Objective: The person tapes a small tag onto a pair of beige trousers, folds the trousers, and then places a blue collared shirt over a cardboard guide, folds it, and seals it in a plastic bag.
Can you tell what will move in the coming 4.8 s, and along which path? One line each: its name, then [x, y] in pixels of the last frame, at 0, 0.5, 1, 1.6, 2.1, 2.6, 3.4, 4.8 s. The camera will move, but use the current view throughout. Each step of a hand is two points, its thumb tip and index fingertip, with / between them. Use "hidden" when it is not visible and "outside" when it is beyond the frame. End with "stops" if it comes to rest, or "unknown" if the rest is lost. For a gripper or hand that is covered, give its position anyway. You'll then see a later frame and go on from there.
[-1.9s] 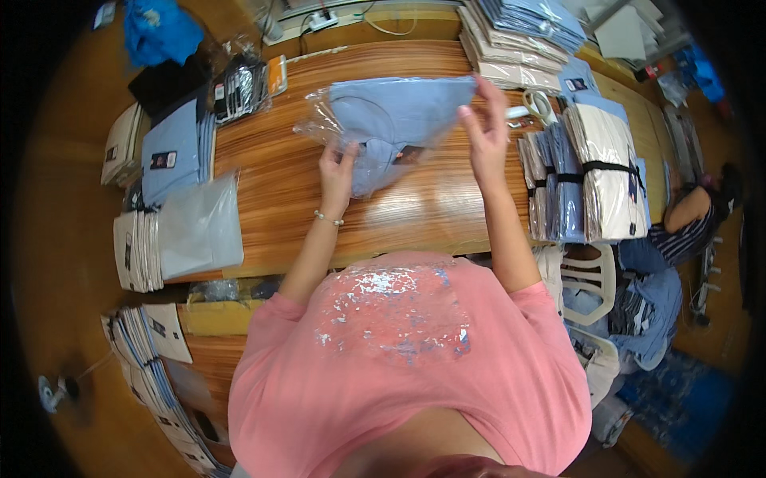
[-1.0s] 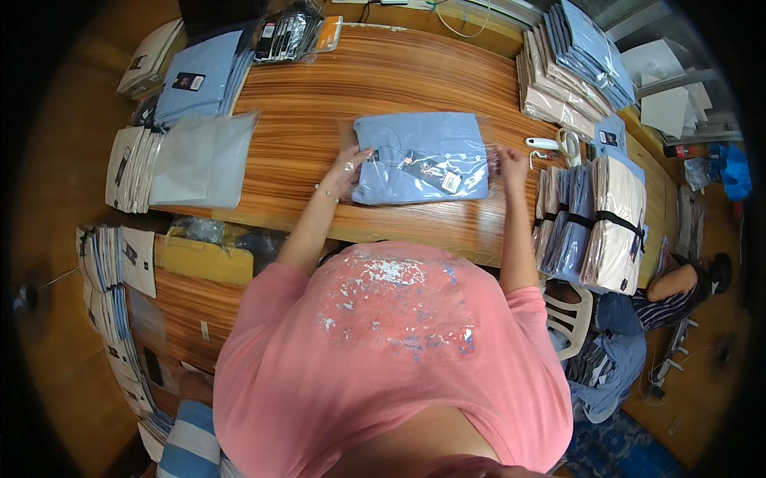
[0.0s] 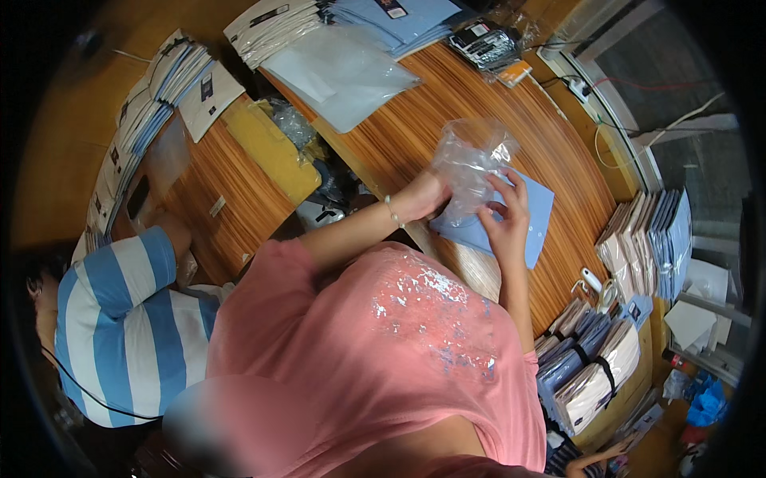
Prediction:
folded light blue shirt with tag: [512, 217] [512, 217] [501, 213] [505, 210] [514, 222] [504, 228] [490, 237] [490, 237]
crinkled clear plastic bag: [472, 165] [309, 109] hidden hidden hidden hidden hidden hidden
clear self-seal plastic bag: hidden hidden hidden hidden hidden hidden [369, 73] [561, 184]
left hand: [466, 160]/[469, 138] [319, 115]/[312, 96] [301, 159]/[296, 159] [303, 150]/[296, 151] [391, 181]/[382, 178] [458, 219]/[455, 211] [393, 46]/[388, 43] [529, 165]/[524, 169]
right hand: [491, 198]/[489, 177] [432, 155]/[418, 144] [480, 201]/[494, 191] [464, 219]/[486, 198] [495, 263]/[509, 250] [499, 287]/[508, 285] [530, 264]/[534, 256] [562, 232]/[561, 226]

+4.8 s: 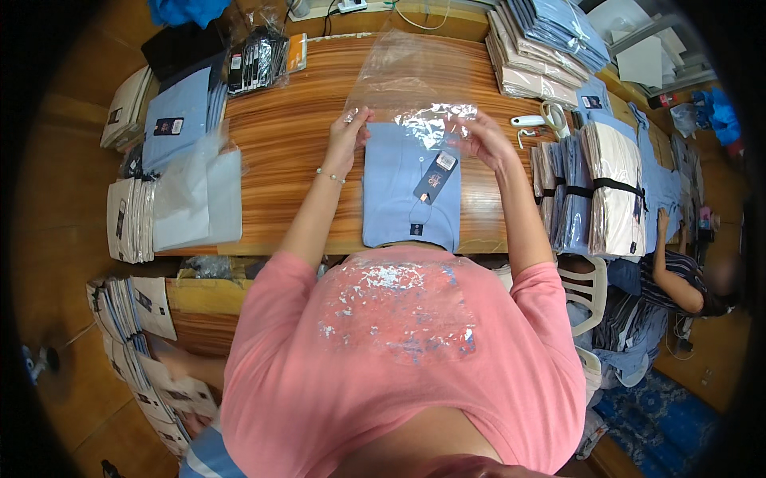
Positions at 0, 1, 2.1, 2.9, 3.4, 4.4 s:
folded light blue shirt with tag: [412, 186] [412, 186] [406, 187] [407, 121] [417, 132] [422, 124]
clear self-seal plastic bag: [409, 91] [411, 95] [406, 183] [407, 124] [416, 140] [422, 133]
left hand: [369, 110]/[371, 115] [377, 135]/[377, 127] [370, 242]/[370, 239] [398, 168]/[391, 132] [431, 196]/[441, 195] [417, 191]/[420, 177]
right hand: [454, 122]/[449, 118] [455, 137]/[458, 140] [450, 250]/[450, 250] [433, 177]/[423, 168] [450, 163]/[455, 150] [432, 167]/[420, 150]

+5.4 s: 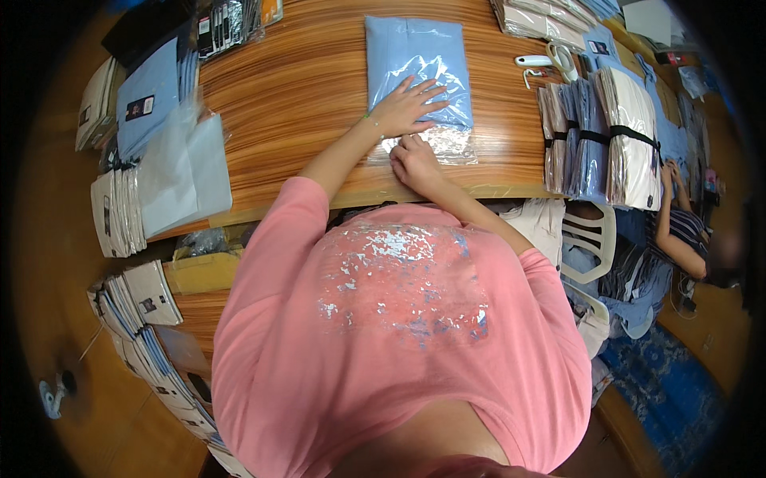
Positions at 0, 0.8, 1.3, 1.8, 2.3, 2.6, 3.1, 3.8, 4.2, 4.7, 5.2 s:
left hand: [434, 124]/[451, 102] [434, 128]/[451, 105] [434, 130]/[451, 107] [433, 128]/[450, 106] [433, 130]/[450, 107] [434, 130]/[449, 107] [433, 129]/[448, 106] [464, 148]/[479, 136] [459, 151]/[472, 136] [465, 166]/[480, 145] [364, 148]/[371, 140]
right hand: [396, 160]/[395, 153] [405, 176]/[402, 170] [412, 205]/[405, 199] [440, 164]/[440, 160] [439, 176]/[440, 172] [440, 187]/[439, 181] [446, 209]/[442, 198] [472, 175]/[470, 170] [473, 186]/[471, 174] [492, 177]/[488, 164] [480, 151]/[474, 143]

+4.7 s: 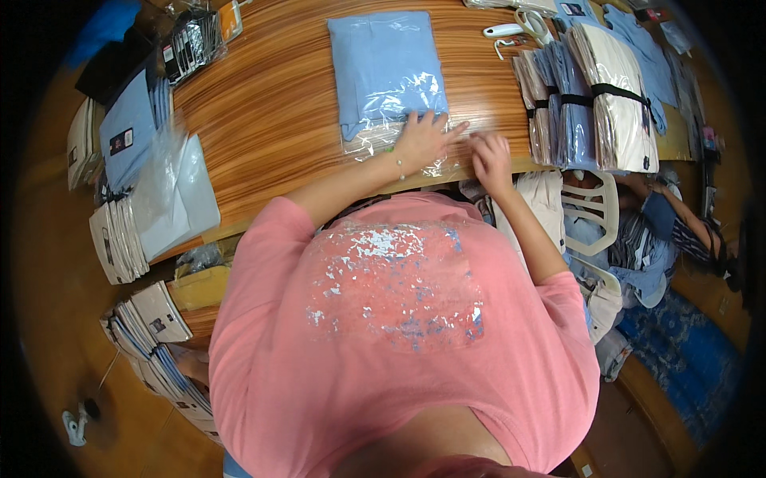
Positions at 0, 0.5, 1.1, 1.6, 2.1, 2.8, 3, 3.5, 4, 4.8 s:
folded light blue shirt with tag: [387, 74] [386, 70] [388, 69] [388, 65] [392, 61] stops
clear self-seal plastic bag: [389, 86] [388, 84] [389, 77] [388, 65] [392, 61] stops
left hand: [445, 149]/[458, 125] [338, 145]/[344, 136] [353, 134]/[349, 129] [337, 81]/[346, 83] [338, 65]/[340, 68] [351, 62]/[345, 70] [356, 62]/[348, 70] [351, 63]/[344, 69] [348, 78]/[345, 64] [369, 88]/[354, 64]
right hand: [474, 157]/[467, 143] [459, 131]/[452, 124] [447, 122]/[452, 120] [440, 82]/[440, 81] [442, 76]/[434, 73] [442, 77]/[439, 72] [442, 75]/[437, 77] [443, 69]/[446, 73] [440, 76]/[443, 67] [407, 98]/[425, 69]

